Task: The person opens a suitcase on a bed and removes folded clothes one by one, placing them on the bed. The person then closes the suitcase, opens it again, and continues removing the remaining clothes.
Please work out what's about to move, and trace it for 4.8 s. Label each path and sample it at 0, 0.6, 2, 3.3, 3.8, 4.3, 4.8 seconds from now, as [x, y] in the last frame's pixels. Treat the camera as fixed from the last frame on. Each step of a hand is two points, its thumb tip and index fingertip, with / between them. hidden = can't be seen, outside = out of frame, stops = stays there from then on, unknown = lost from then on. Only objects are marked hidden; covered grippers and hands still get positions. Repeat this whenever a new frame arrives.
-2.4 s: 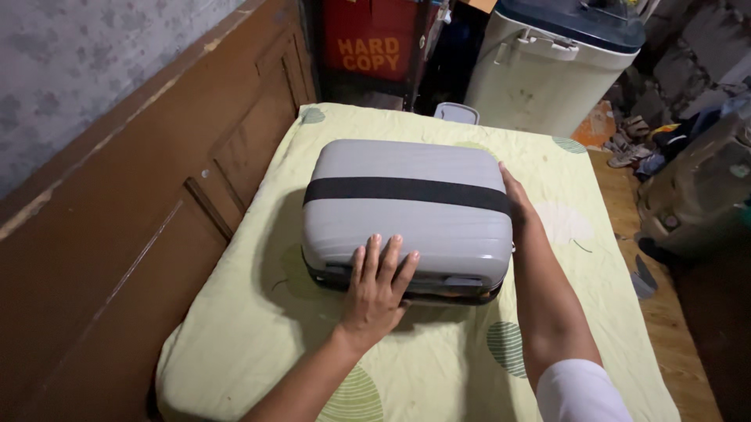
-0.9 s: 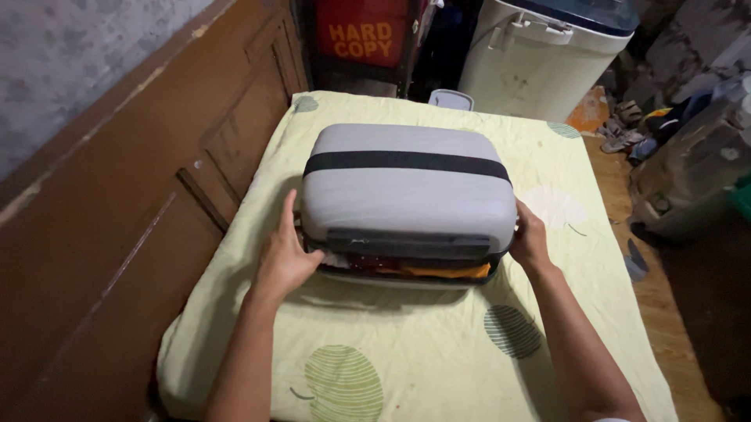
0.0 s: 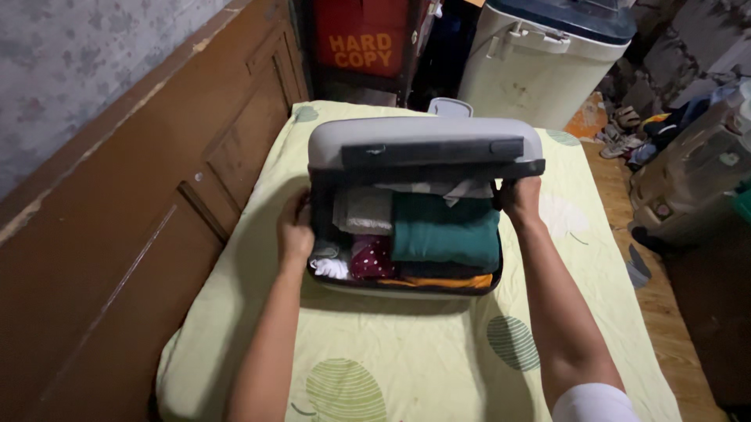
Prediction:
gray hard-shell suitcase: [413, 209] [409, 181] [371, 204] [365, 210] stops
white and gray striped cloth: [434, 189] [434, 189] [434, 189] [393, 178] [506, 184] [472, 191] [486, 197]
left hand: [305, 207]/[305, 189] [312, 217]/[313, 202] [263, 222]/[269, 219] [386, 290]/[390, 243] [380, 275]/[383, 238] [384, 285]/[389, 244] [398, 266]/[398, 234]
right hand: [520, 156]/[508, 163] [496, 147]/[511, 123] [456, 225]/[458, 221] [428, 197]/[426, 180] [522, 204]/[527, 202] [465, 233]/[461, 209] [451, 245]/[454, 205]

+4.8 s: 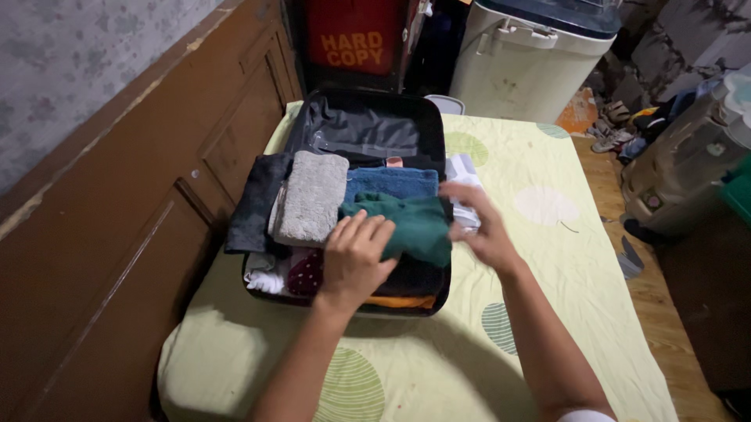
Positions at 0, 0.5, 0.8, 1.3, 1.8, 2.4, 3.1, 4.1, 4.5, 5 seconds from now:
dark green garment: [404, 226] [463, 189] [535, 180] [511, 188] [522, 222] stops
light gray towel: [311, 198] [311, 198] [311, 198] [311, 198] [311, 198] [317, 185] [396, 193] [487, 179] stops
blue towel: [392, 185] [392, 185] [392, 185] [392, 185] [392, 185] [380, 190] [435, 176] [521, 175] [521, 171] [533, 173]
left hand: [393, 255]/[391, 223] [419, 233]/[398, 192] [417, 246]/[407, 213] [403, 241]/[406, 213] [396, 241]/[400, 215] [316, 204]/[307, 179] [401, 213]/[388, 191] [441, 232]/[440, 213] [439, 233]/[440, 214] [427, 230]/[432, 216]
right hand: [444, 233]/[446, 193] [490, 203]/[497, 184] [544, 189]/[562, 173] [512, 213]/[523, 193] [427, 190]/[431, 170] [403, 216]/[408, 183] [457, 186]/[447, 174] [521, 181]/[536, 172] [517, 198]/[523, 169] [497, 191]/[510, 167]

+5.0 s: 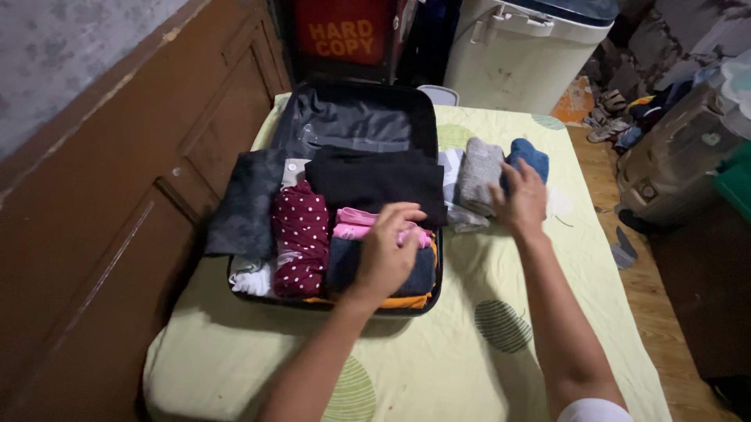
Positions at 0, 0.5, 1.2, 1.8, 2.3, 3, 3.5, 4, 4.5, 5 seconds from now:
blue towel: [527, 168] [515, 179] stops
black folded garment: [375, 184] [375, 184] [359, 183] [412, 171] [406, 174] [404, 189] [603, 155] [568, 197] [561, 208] [561, 208]
pink folded cloth: [361, 225] [361, 225] [361, 225] [361, 225] [361, 225] [361, 225] [361, 225] [361, 225] [370, 222] [381, 213]
maroon polka-dot garment: [300, 238] [300, 238] [300, 238] [300, 238] [300, 238] [300, 238] [300, 238] [300, 238] [302, 221] [304, 219]
left hand: [416, 230]/[421, 215] [382, 242]/[371, 218] [379, 242]/[374, 220] [377, 242]/[372, 221] [385, 227]/[370, 204] [405, 193]/[402, 180] [412, 227]/[411, 210] [401, 219]/[406, 209] [317, 227]/[288, 210] [324, 238]/[275, 200]
right hand: [491, 186]/[504, 161] [406, 189]/[385, 157] [381, 197]/[398, 165] [434, 175]/[441, 181] [434, 176]/[436, 171] [433, 195]/[429, 183] [594, 168]/[617, 164] [560, 186]/[592, 163] [398, 246]/[397, 211] [408, 222]/[408, 209]

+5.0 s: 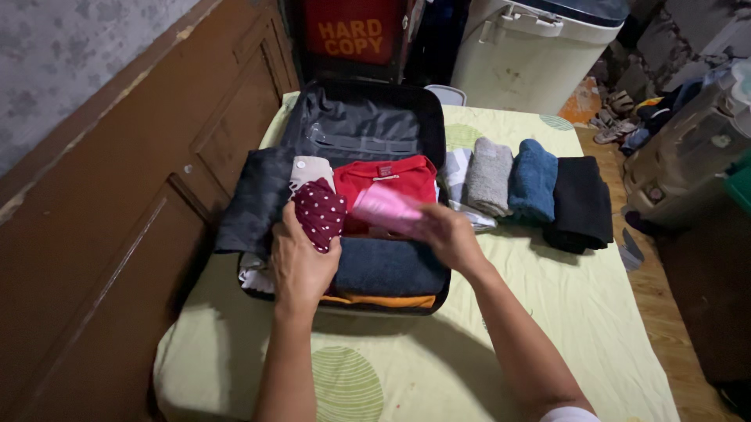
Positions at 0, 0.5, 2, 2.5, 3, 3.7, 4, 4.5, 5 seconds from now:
pink folded cloth: [393, 212] [479, 169] [461, 176] stops
maroon polka-dot garment: [317, 217] [336, 173] [502, 164] [501, 171] stops
dark navy towel: [390, 266] [390, 266] [402, 263] [394, 262] [509, 169] [565, 195] stops
left hand: [336, 236]/[288, 197] [352, 209]/[302, 173] [393, 267]/[362, 217] [381, 244]/[369, 214] [392, 251]/[379, 221] [396, 258]/[390, 235] stops
right hand: [418, 222]/[418, 209] [487, 184]/[492, 176] [494, 191]/[501, 165] [400, 291]/[391, 235] [514, 177]/[542, 161] [503, 192]/[513, 172] [415, 208]/[437, 175] [416, 198]/[424, 184] [419, 196]/[426, 177]

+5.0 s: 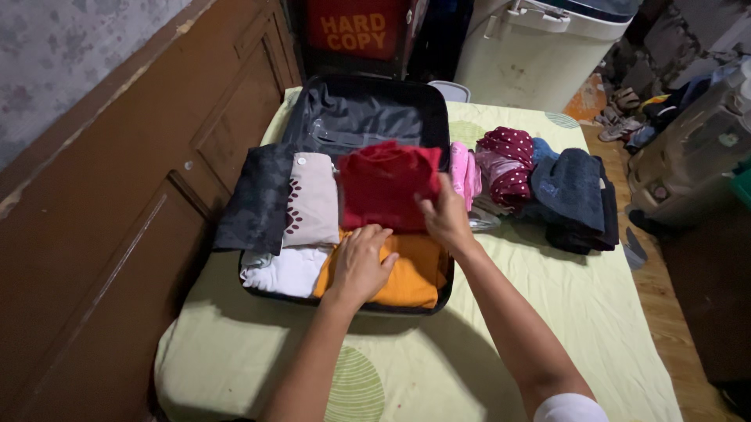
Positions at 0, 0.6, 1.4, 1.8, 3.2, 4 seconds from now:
red shirt: [388, 188] [572, 165] [587, 182] stops
orange garment: [395, 272] [395, 272] [389, 264] [389, 261] [549, 124] [488, 149]
left hand: [395, 256]/[389, 230] [394, 257]/[388, 231] [392, 306]/[390, 248] [389, 307]/[388, 244] [393, 244]/[394, 217] [399, 252]/[400, 233]
right hand: [420, 196]/[429, 176] [567, 177]/[598, 179] [414, 271]/[430, 230] [413, 238]/[417, 228] [567, 138]/[604, 117] [505, 163]/[492, 169]

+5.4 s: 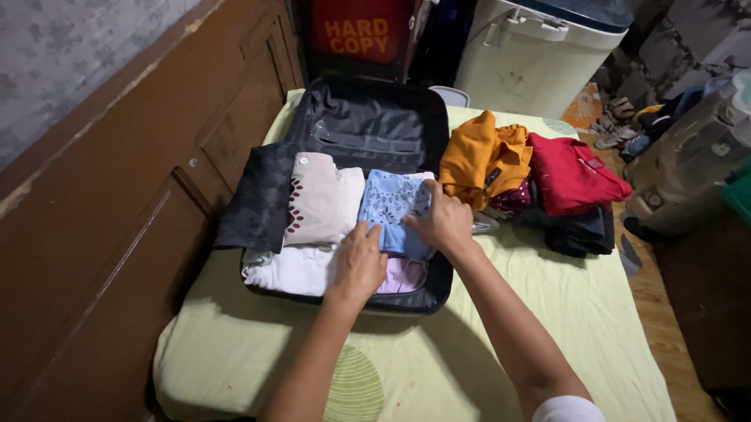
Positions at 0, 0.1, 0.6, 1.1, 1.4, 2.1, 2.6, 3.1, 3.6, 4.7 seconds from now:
blue bandana and white cloth bundle: [397, 212] [397, 212] [398, 206] [555, 122] [547, 155] stops
teal washcloth: hidden hidden hidden [396, 219] [396, 219] [390, 220] [417, 185] [501, 208] [507, 279] [507, 279]
lilac garment: [404, 275] [404, 275] [404, 275] [404, 275] [404, 275] [402, 277] [405, 273] [406, 250] [397, 229] [525, 243]
left hand: [386, 256]/[377, 228] [385, 257]/[377, 228] [376, 254]/[372, 226] [382, 257]/[382, 233] [397, 267]/[391, 259] [392, 280]/[391, 270] [385, 278]/[388, 265] [388, 253]/[388, 234] [382, 236]/[365, 212] [351, 212]/[325, 177]
right hand: [404, 220]/[430, 180] [403, 221]/[425, 178] [418, 214]/[432, 178] [579, 148]/[635, 126] [567, 171]/[585, 155] [412, 228]/[413, 198] [440, 188]/[438, 162] [539, 209]/[527, 187] [524, 236]/[515, 215] [526, 235]/[537, 204]

